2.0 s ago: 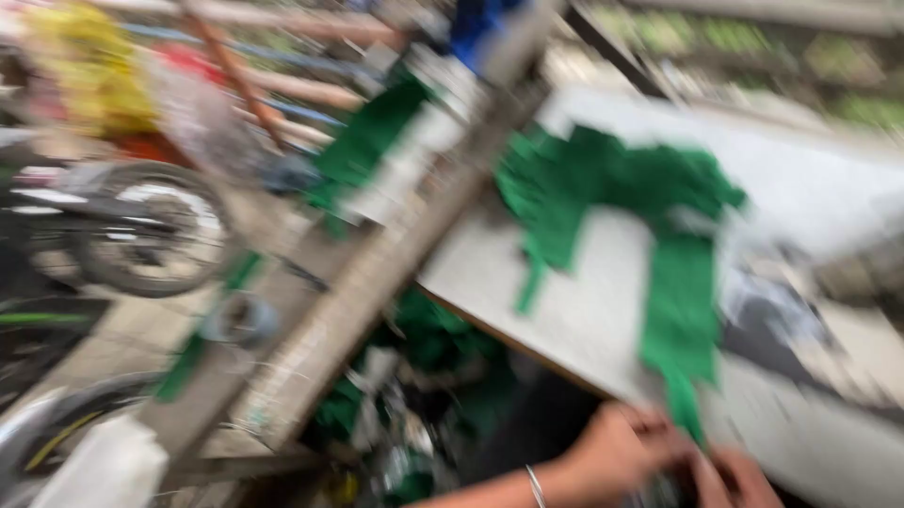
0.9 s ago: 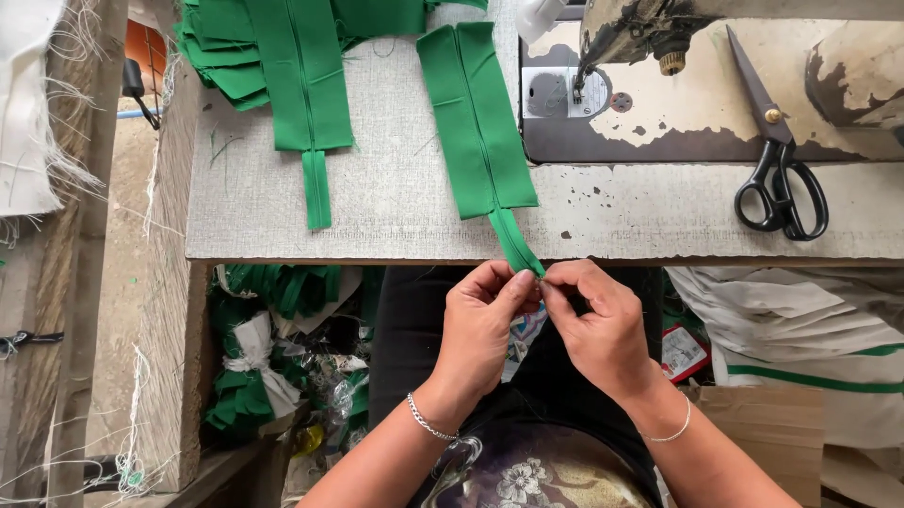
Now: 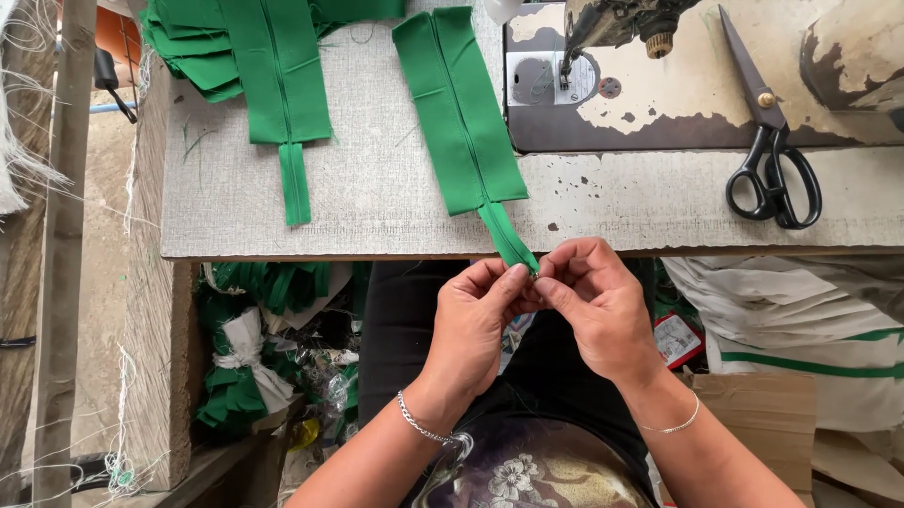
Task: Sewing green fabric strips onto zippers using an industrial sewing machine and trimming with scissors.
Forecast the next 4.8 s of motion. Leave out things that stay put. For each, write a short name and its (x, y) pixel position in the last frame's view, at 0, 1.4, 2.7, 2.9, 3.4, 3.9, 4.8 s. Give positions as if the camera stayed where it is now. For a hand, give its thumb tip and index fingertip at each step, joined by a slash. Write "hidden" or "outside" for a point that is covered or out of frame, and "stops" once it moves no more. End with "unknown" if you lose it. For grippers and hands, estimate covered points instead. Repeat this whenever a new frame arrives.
green fabric zipper panel: (460, 124) (463, 140) stops
left hand: (524, 265)/(528, 272) (505, 288)/(504, 295) (487, 299)/(483, 297) (484, 296)/(482, 291) stops
right hand: (542, 278)/(549, 258) (521, 286)/(511, 271) (497, 288)/(500, 296) (493, 286)/(501, 297) (499, 290)/(502, 298) (487, 288)/(504, 300) (493, 283)/(495, 293)

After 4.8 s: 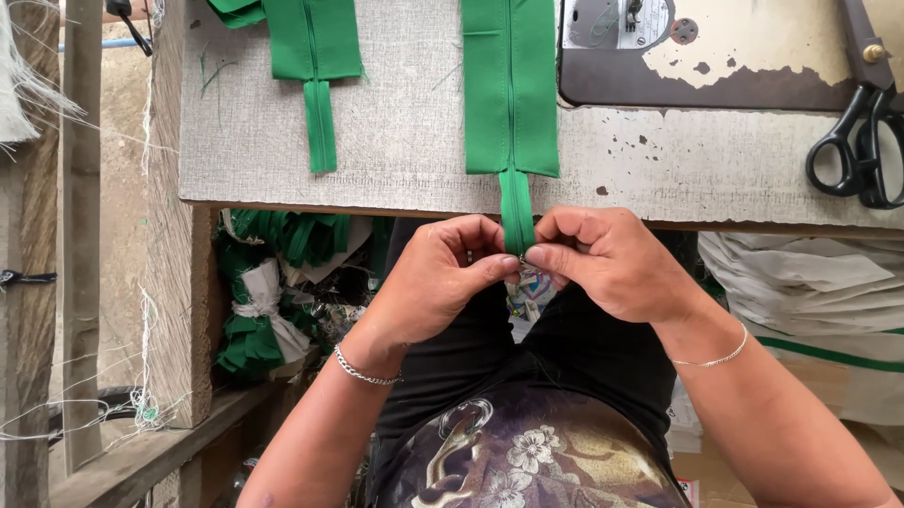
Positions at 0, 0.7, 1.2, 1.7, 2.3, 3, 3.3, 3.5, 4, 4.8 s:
green fabric zipper panel: (510, 89) (507, 90) (515, 92) (515, 91) (518, 88) (523, 75) (519, 73) (525, 81) (518, 83) (518, 98)
small metal zipper slider: (518, 267) (513, 267) (518, 271) (517, 266) (518, 262) (523, 246) (525, 251) (524, 249) (527, 261) (531, 180)
left hand: (520, 263)/(520, 258) (513, 269)/(512, 260) (513, 262)/(516, 253) (515, 264)/(517, 257) (517, 257)/(515, 250) (515, 246)/(512, 223) (519, 243)/(515, 234) (519, 243)/(516, 237) (521, 249)/(516, 247) (497, 229)/(494, 224)
right hand: (535, 251)/(536, 262) (523, 256)/(534, 272) (525, 255)/(542, 272) (531, 260)/(528, 266) (533, 256)/(549, 264) (534, 242)/(540, 246) (538, 239)/(546, 249) (539, 246)/(550, 257) (536, 255)/(529, 258) (518, 260)/(520, 278)

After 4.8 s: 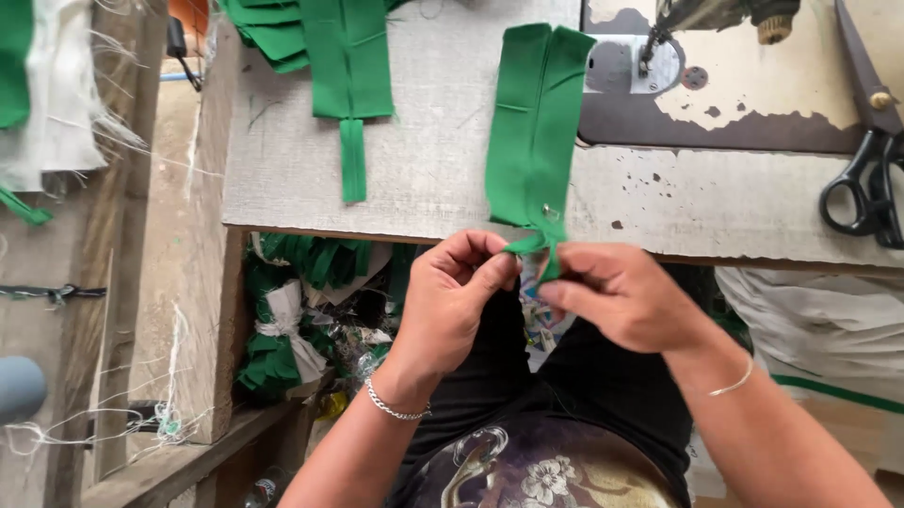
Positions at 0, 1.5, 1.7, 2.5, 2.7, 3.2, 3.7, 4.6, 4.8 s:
green fabric zipper panel: (537, 137) hidden hidden (532, 94) (525, 91) (521, 92) (526, 96) stops
small metal zipper slider: (548, 212) hidden hidden (552, 248) (560, 241) (552, 251) (553, 252) stops

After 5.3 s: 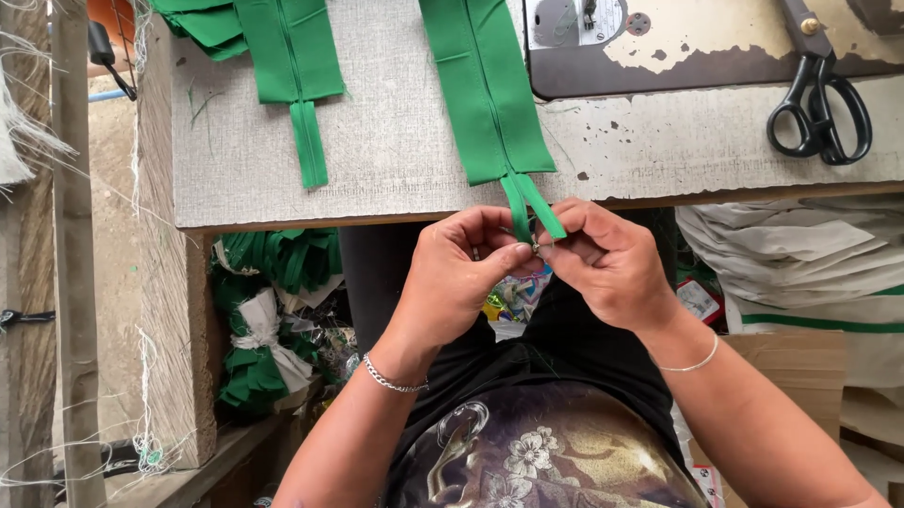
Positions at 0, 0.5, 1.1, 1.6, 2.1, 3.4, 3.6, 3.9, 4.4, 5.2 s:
green fabric zipper panel: (486, 96) (485, 88) (481, 87) (477, 81) (474, 78) (472, 78) (469, 78) (471, 89) (473, 79) (475, 82)
small metal zipper slider: (537, 247) hidden hidden hidden hidden hidden hidden (505, 239) (505, 242) (504, 248)
left hand: (535, 249)/(529, 224) (534, 267)/(530, 237) (522, 239)/(515, 224) (508, 219)/(505, 221) (502, 222)/(492, 226) (516, 232)/(507, 233) (504, 233)/(495, 234) (496, 243)/(488, 240) (496, 250)/(489, 255) (498, 242)/(500, 241)
right hand: (540, 252)/(542, 246) (546, 267)/(551, 257) (536, 240)/(524, 240) (526, 231)/(515, 223) (514, 237)/(511, 229) (526, 240)/(508, 232) (506, 265)/(505, 248) (522, 209)/(515, 233) (509, 250)/(514, 260) (512, 235)/(509, 245)

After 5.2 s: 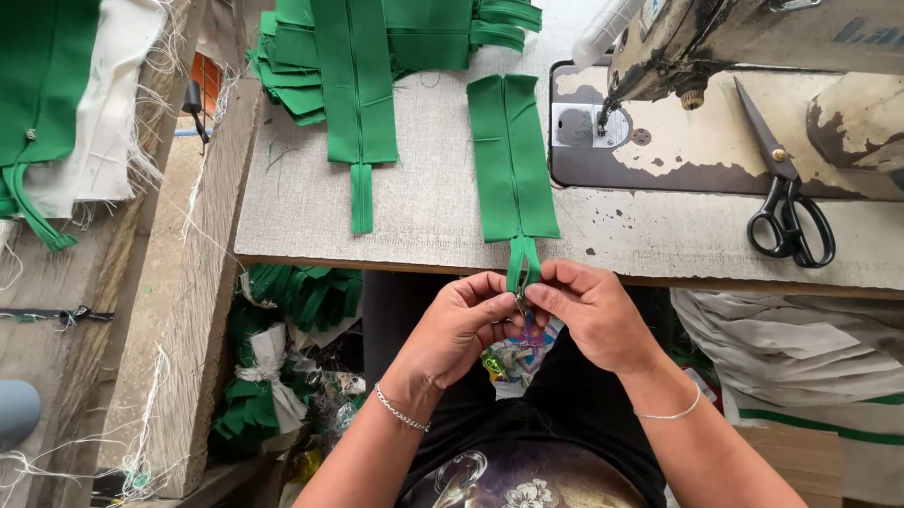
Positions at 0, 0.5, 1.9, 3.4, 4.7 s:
green fabric zipper panel: (511, 167) (514, 167) (517, 161) (518, 158) (520, 150)
small metal zipper slider: (521, 301) (520, 295) (517, 284) (531, 285) (535, 276)
left hand: (516, 295)/(517, 295) (516, 292)/(519, 292) (513, 276)/(518, 278) (519, 279)/(520, 277) (523, 265)/(524, 264)
right hand: (529, 290)/(526, 298) (526, 286)/(521, 294) (522, 277)/(524, 291) (538, 281)/(538, 291) (540, 263)/(538, 273)

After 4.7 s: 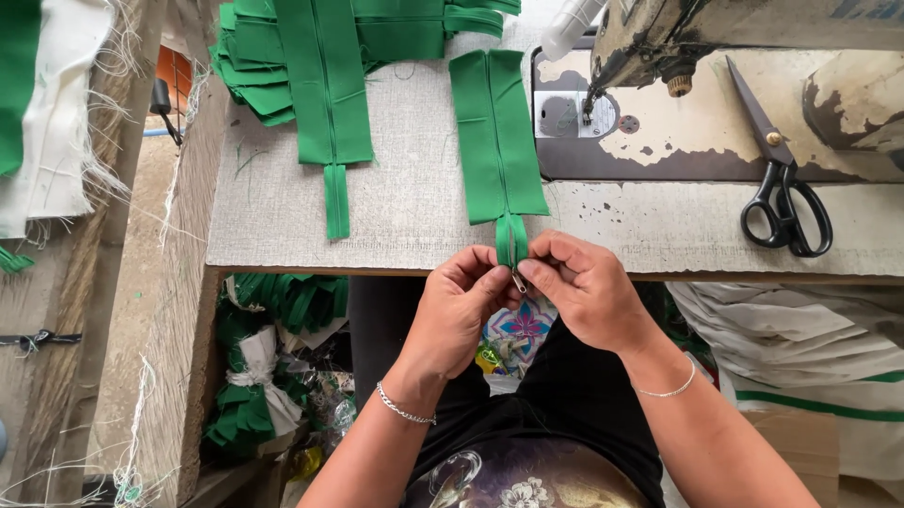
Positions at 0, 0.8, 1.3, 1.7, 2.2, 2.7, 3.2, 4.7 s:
small metal zipper slider: (518, 281) (513, 278) (511, 277) (508, 277) (503, 282) (497, 270) (496, 270) (511, 268)
left hand: (507, 268)/(509, 266) (500, 265)/(504, 266) (503, 270)/(501, 268) (502, 272)/(497, 270) (496, 275)/(491, 271) (491, 265)/(488, 264) (491, 266)/(485, 263) (506, 263)/(503, 259)
right hand: (524, 267)/(522, 278) (524, 265)/(529, 278) (518, 268)/(518, 275) (513, 265)/(501, 264) (513, 269)/(506, 268) (507, 260)/(514, 274) (503, 264)/(511, 277) (518, 248)/(515, 252)

